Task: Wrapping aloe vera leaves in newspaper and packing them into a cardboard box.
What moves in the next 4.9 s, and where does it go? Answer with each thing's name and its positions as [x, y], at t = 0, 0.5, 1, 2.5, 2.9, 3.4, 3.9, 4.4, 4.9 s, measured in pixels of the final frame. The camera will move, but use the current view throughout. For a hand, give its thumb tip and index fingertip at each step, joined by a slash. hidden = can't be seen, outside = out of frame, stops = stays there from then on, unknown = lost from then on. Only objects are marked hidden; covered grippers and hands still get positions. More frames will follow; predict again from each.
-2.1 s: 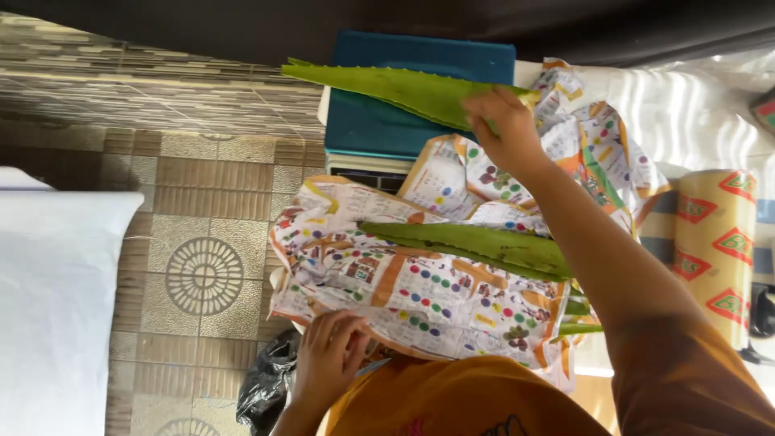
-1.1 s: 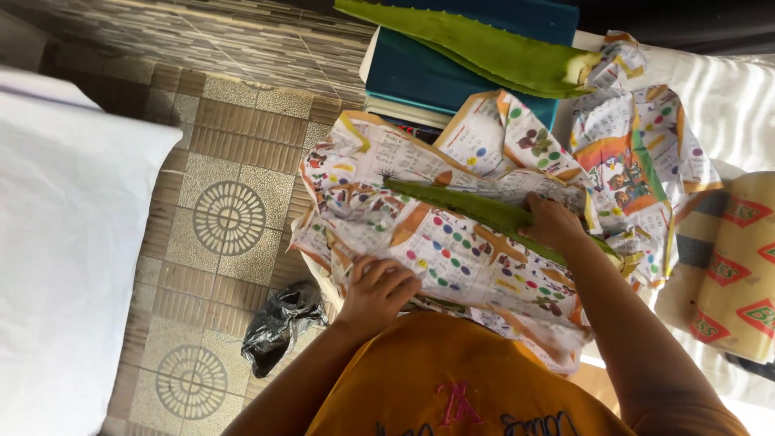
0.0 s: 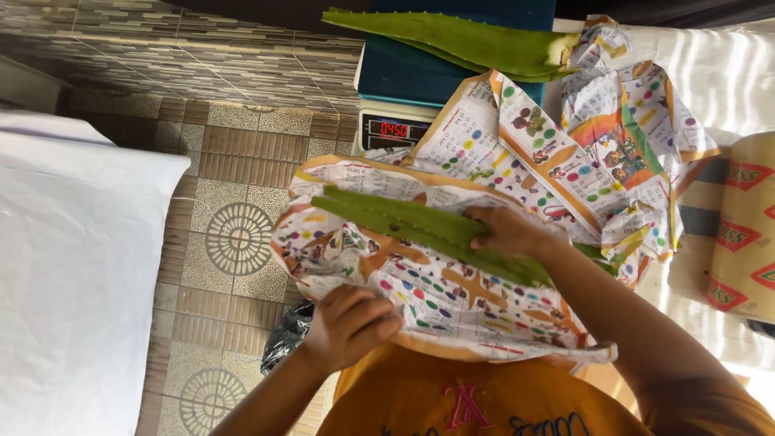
bunch of slim aloe leaves: [430, 228] [343, 184] hidden hidden hidden hidden hidden hidden hidden
newspaper sheet with coloured dots: [430, 272] [445, 228] [452, 214] [636, 156] [696, 244] [694, 233] stops
newspaper sheet with cartoon picture: [624, 139] [624, 139] [624, 139] [624, 139] [624, 139] [617, 140] [599, 154] [604, 143] [611, 155]
left hand: [402, 311]/[395, 319] [443, 163]/[439, 172] [449, 271]/[439, 266] [629, 287]/[618, 239] [530, 247]/[529, 240] [657, 166]/[635, 133] [613, 134]/[545, 128] [602, 145]/[577, 142] [574, 133]/[581, 139]
right hand: [474, 243]/[461, 221] [544, 228]/[531, 197] [445, 255]/[447, 224] [583, 300]/[605, 264] [671, 289]/[687, 274] [640, 195]/[641, 182] [593, 220]/[589, 216] [637, 168]/[660, 134] [568, 215]/[576, 187]

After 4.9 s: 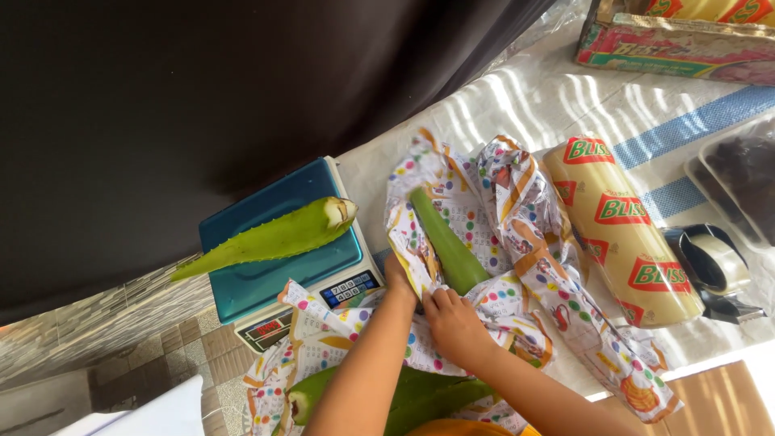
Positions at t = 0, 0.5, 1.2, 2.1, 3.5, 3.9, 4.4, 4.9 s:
newspaper sheet with cartoon picture: [451, 236] [430, 227] [426, 231] [417, 223] [268, 384] outside stops
long aloe leaf with brown-ringed base: [451, 248] [434, 228] [435, 229] [454, 231] [559, 333] [428, 393] [380, 403] [340, 400]
left hand: [407, 240]/[423, 233] [389, 247]/[367, 219] [401, 244]/[403, 241] [414, 247]/[410, 245] outside/[328, 433] outside outside outside
right hand: [437, 320]/[426, 295] [440, 252]/[454, 225] [446, 257]/[455, 240] [453, 216]/[464, 219] [597, 300]/[617, 284] [492, 379]/[432, 348] [407, 409]/[361, 374] [346, 429]/[322, 379]

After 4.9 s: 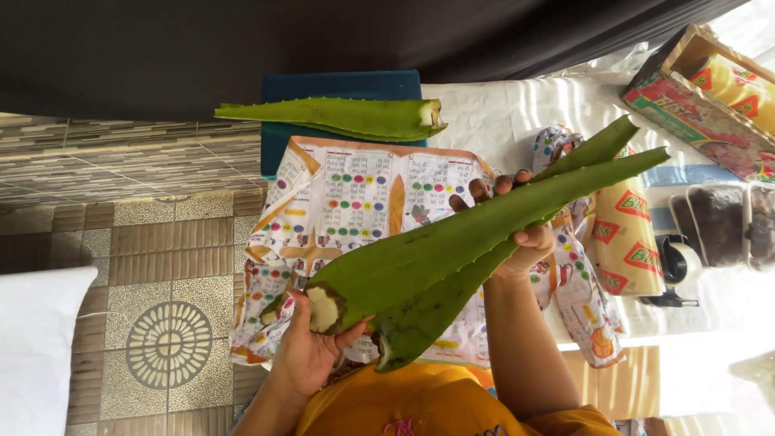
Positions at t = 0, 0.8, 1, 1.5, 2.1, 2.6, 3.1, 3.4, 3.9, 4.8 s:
long aloe leaf with brown-ringed base: [466, 236] [478, 231] [457, 189] [401, 206] [409, 228] [435, 243] [443, 242] [445, 243] [443, 257] [567, 288]
aloe leaf with dark blemishes: [466, 281] [489, 278] [526, 248] [525, 247] [435, 267] [420, 274] stops
left hand: [295, 292]/[343, 284] [312, 303]/[339, 291] [286, 294]/[314, 278] [257, 302]/[284, 280] [246, 307]/[279, 281] [269, 302]/[292, 279] [271, 300]/[294, 281] [274, 301]/[297, 286] [297, 340]/[300, 318] [394, 370]/[382, 318]
right hand: [515, 235]/[524, 182] [529, 240]/[540, 178] [552, 238]/[568, 181] [558, 236]/[571, 179] [468, 260]/[456, 258] [548, 221]/[539, 214] [548, 231]/[548, 223] [539, 234]/[550, 228] [599, 241]/[551, 215] [714, 269]/[677, 220]

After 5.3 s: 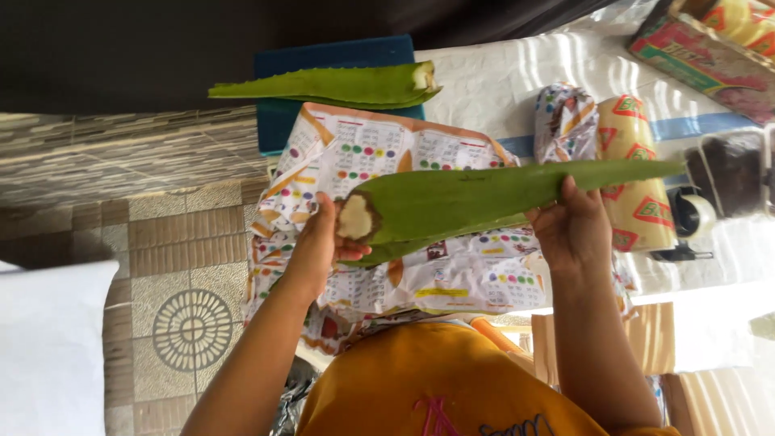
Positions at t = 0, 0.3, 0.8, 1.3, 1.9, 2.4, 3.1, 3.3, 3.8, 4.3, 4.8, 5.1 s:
newspaper sheet with cartoon picture: [406, 200] [406, 200] [406, 200] [388, 207] [415, 213] [435, 233] [456, 247] [460, 250] [453, 248] [455, 244] [444, 242] [443, 245]
long aloe leaf with brown-ringed base: [490, 197] [562, 151] [457, 165] [441, 225] [451, 216] [451, 216] hidden hidden hidden hidden hidden hidden
aloe leaf with dark blemishes: [418, 245] [418, 245] [418, 245] [418, 245] [435, 225] [488, 216] hidden hidden hidden hidden hidden hidden
left hand: [313, 199]/[357, 211] [348, 248]/[337, 221] [263, 302]/[246, 293] [250, 224]/[224, 211] [322, 190]/[303, 168] [391, 181]/[378, 179] [424, 193]/[414, 207] [427, 230]/[418, 196] [438, 253]/[434, 201] [431, 244]/[432, 209] [412, 204]/[400, 208] [413, 201]/[399, 203]
right hand: [567, 184]/[579, 165] [582, 134]/[601, 113] [498, 132]/[506, 118] [471, 216]/[479, 226] [453, 226]/[458, 236] [453, 226]/[446, 235] [519, 287]/[515, 287] [469, 269]/[448, 264] [440, 245]/[435, 244] [436, 235]/[435, 251] [434, 232]/[439, 248] [432, 241]/[442, 254]

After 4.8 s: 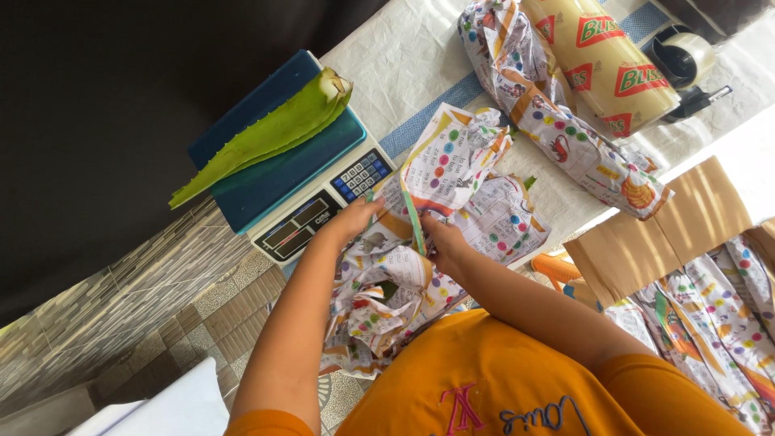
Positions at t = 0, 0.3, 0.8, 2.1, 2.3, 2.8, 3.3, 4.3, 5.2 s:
newspaper sheet with cartoon picture: [424, 224] [426, 226] [440, 232] [568, 93] stops
newspaper sheet with orange border: hidden hidden hidden [366, 257] [341, 240] [368, 225] [352, 227] stops
smooth tapered aloe leaf: hidden hidden hidden [380, 239] [380, 239] [380, 239] [395, 233] [400, 202] [386, 212]
left hand: [382, 201]/[379, 207] [379, 199]/[375, 204] [400, 234]/[391, 205] [340, 274]/[339, 258] [296, 196]/[295, 195] [288, 174]/[276, 166] [367, 276]/[355, 248] [347, 294]/[350, 278] [343, 296]/[350, 279]
right hand: [415, 216]/[434, 224] [420, 224]/[443, 226] [438, 211]/[428, 215] [537, 52]/[543, 8] [490, 148]/[486, 159] [519, 184]/[510, 182] [426, 231]/[412, 222] [448, 160]/[443, 135] [443, 150]/[442, 128]

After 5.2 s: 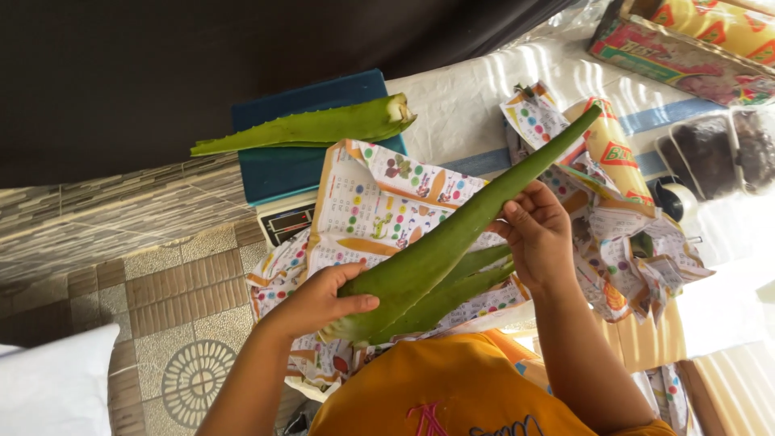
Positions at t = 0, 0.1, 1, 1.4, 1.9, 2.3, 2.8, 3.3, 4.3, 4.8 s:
smooth tapered aloe leaf: [454, 236] [455, 234] [359, 259] [366, 261] [392, 252] [388, 252] [438, 243] [450, 236] [451, 241] [372, 283]
broad aloe leaf with ragged base: [466, 266] [466, 266] [412, 282] [424, 291] [451, 292] [450, 289] [436, 274] [438, 272] [434, 274] [432, 253]
left hand: [376, 299]/[383, 286] [371, 300]/[378, 289] [297, 326]/[302, 313] [308, 310]/[312, 299] [343, 290]/[341, 276] [338, 287]/[338, 273] [313, 253]/[338, 261] [317, 259]/[354, 261] [293, 253]/[352, 255] [359, 264]/[354, 280]
right hand: [508, 202]/[512, 185] [507, 204]/[513, 184] [431, 289]/[421, 259] [433, 293]/[432, 280] [455, 293]/[449, 270] [457, 290]/[445, 270] [459, 276]/[457, 252] [473, 272]/[464, 253] [478, 278]/[472, 258] [472, 269]/[468, 250]

